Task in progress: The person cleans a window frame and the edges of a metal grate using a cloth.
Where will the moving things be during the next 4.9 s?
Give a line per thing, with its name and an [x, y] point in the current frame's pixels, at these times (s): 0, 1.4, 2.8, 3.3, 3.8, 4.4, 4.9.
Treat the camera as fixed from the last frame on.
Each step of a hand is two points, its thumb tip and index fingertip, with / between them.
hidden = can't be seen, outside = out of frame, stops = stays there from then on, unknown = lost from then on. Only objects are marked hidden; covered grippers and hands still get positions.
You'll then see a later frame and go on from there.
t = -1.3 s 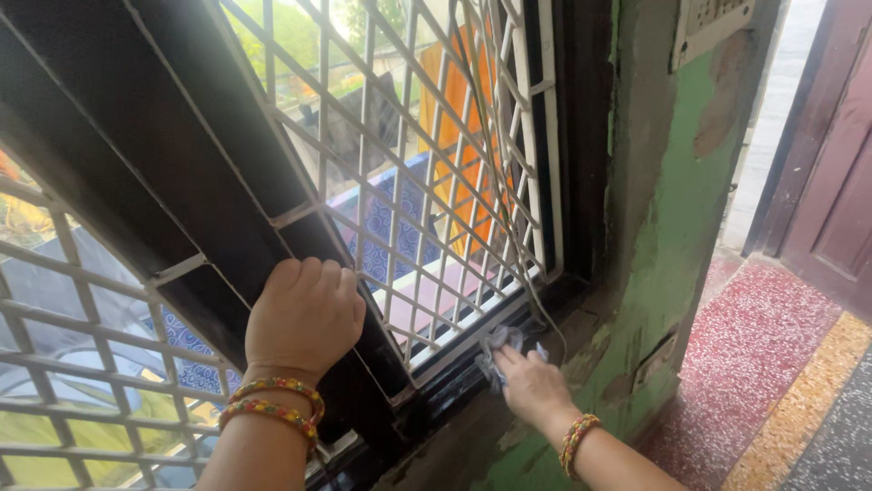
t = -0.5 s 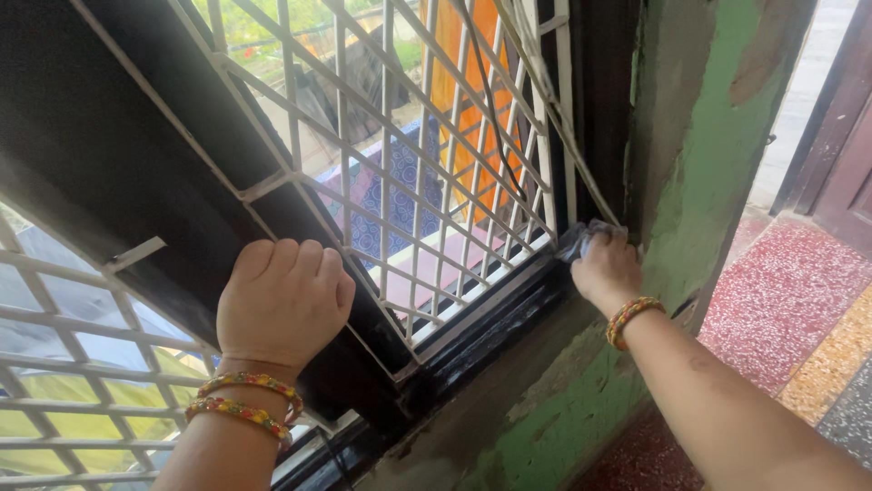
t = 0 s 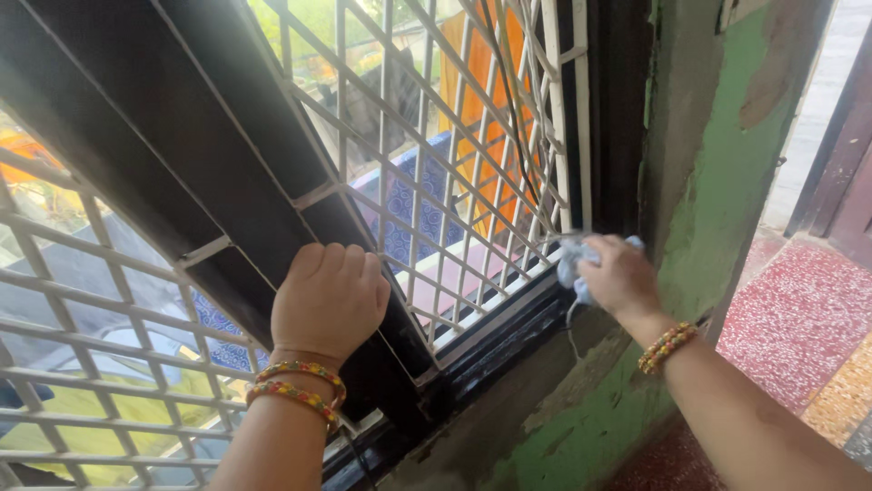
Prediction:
light blue-grey cloth: [580, 263] [417, 329] [467, 355] [500, 352] [463, 356] [454, 369] [446, 312]
left hand: [376, 267]/[361, 281] [377, 272]/[365, 276] [231, 304]/[205, 264] [262, 277]/[152, 221] [249, 281]/[157, 222] [255, 278]/[160, 215] [273, 269]/[180, 210]
right hand: [584, 258]/[584, 241] [422, 375]/[407, 352] [479, 388]/[462, 369] [500, 377]/[495, 355] [473, 386]/[455, 357] [459, 394]/[453, 374] [450, 348]/[438, 325]

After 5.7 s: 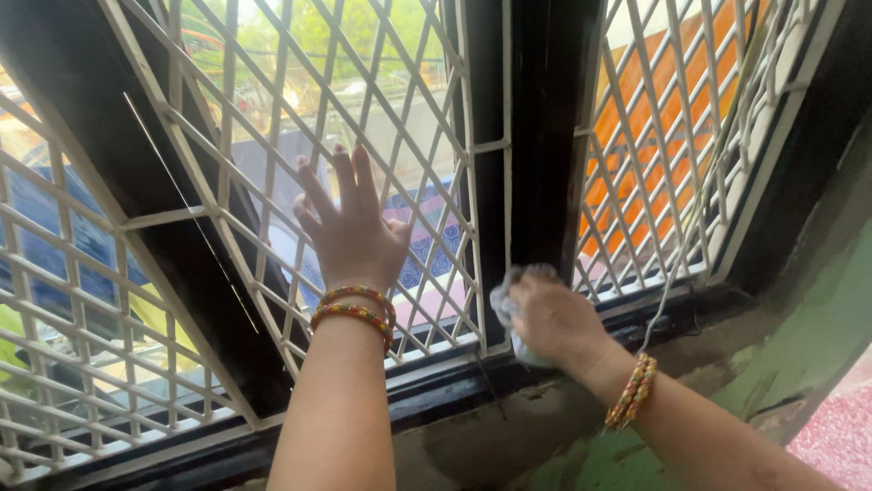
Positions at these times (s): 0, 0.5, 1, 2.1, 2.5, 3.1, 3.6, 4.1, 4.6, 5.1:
light blue-grey cloth: [520, 300] [535, 193] [542, 320] [533, 364] [504, 383] [530, 371] [470, 409] [504, 359] [442, 403] [510, 351]
left hand: [395, 220]/[353, 148] [394, 223]/[359, 149] [395, 220]/[360, 144] [399, 219]/[355, 146] [408, 216]/[362, 142] stops
right hand: [517, 315]/[519, 301] [513, 233]/[526, 194] [540, 353]/[540, 323] [548, 387]/[530, 358] [487, 422]/[494, 380] [545, 389]/[526, 359] [476, 410]/[468, 392] [493, 396]/[505, 347] [440, 438]/[441, 402] [512, 375]/[521, 336]

